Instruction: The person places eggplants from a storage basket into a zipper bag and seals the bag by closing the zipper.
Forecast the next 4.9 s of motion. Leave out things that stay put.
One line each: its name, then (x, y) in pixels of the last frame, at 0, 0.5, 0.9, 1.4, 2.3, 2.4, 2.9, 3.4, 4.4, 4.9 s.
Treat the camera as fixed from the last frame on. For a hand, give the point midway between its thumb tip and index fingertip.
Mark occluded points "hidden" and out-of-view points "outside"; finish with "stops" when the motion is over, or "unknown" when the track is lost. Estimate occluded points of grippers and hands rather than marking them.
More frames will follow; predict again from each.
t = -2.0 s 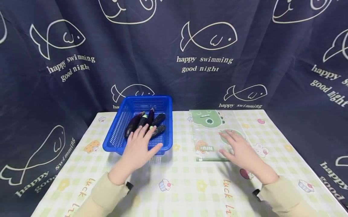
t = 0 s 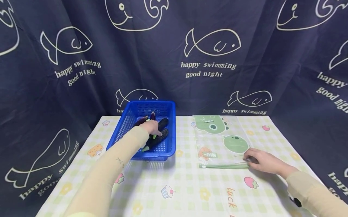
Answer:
dark green cucumber: (162, 126) (162, 126) (162, 126) (160, 126) (156, 125) (156, 123) (156, 114) (161, 114) (187, 131) (193, 139)
left hand: (162, 134) (161, 131) (162, 131) (162, 129) (157, 123) (157, 122) (157, 118) (161, 117) (185, 134) (193, 141)
right hand: (250, 162) (248, 161) (246, 160) (245, 158) (246, 152) (247, 152) (251, 150) (251, 148) (248, 146) (246, 145)

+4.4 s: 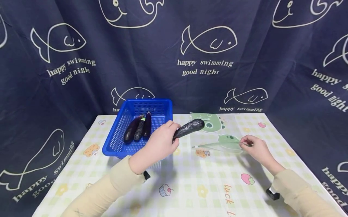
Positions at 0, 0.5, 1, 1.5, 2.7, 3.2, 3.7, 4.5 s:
dark green cucumber: (184, 130) (190, 137) (198, 143) (204, 145) (216, 148) (220, 151) stops
left hand: (182, 133) (190, 140) (198, 146) (204, 147) (217, 151) (219, 155) (220, 154) (219, 160)
right hand: (244, 144) (242, 143) (242, 143) (241, 143) (239, 142) (238, 142) stops

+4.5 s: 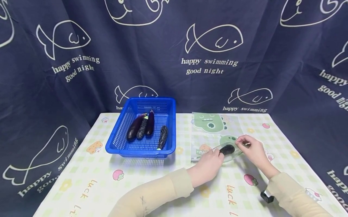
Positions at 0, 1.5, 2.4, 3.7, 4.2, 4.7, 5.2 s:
dark green cucumber: (223, 152) (229, 148) (229, 147) stops
left hand: (222, 161) (231, 160) (231, 156) (222, 152) (211, 130) (192, 113) (172, 108)

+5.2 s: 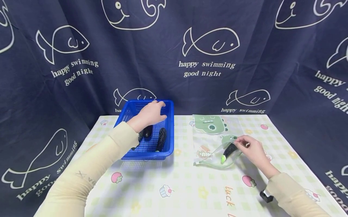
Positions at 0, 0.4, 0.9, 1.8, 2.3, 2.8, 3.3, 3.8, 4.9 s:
slender purple eggplant: (148, 129) (148, 129) (148, 129) (148, 126) (148, 125) (151, 125) (150, 125) (148, 124) (150, 112)
left hand: (169, 110) (161, 115) (156, 121) (154, 128) (155, 128) (154, 131) (152, 129) (147, 125) (150, 115)

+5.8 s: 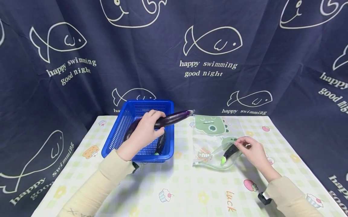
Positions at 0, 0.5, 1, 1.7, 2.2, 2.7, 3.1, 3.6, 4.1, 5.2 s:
slender purple eggplant: (167, 121) (181, 128) (196, 140) (205, 151) (212, 155) (217, 157) (219, 157) (222, 156) stops
left hand: (168, 122) (182, 130) (194, 142) (205, 153) (211, 158) (217, 161) (219, 161) (220, 163) (221, 166) (221, 169)
right hand: (240, 143) (240, 142) (239, 141) (238, 141) (237, 141) (235, 141) (233, 141) stops

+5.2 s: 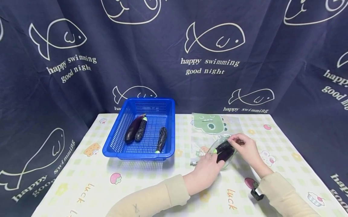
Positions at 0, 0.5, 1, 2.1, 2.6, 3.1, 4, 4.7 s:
slender purple eggplant: (224, 155) (225, 152) (224, 149) (224, 148) (221, 148) stops
left hand: (223, 168) (225, 166) (225, 161) (228, 159) (226, 163) (212, 154) (183, 124) (161, 115)

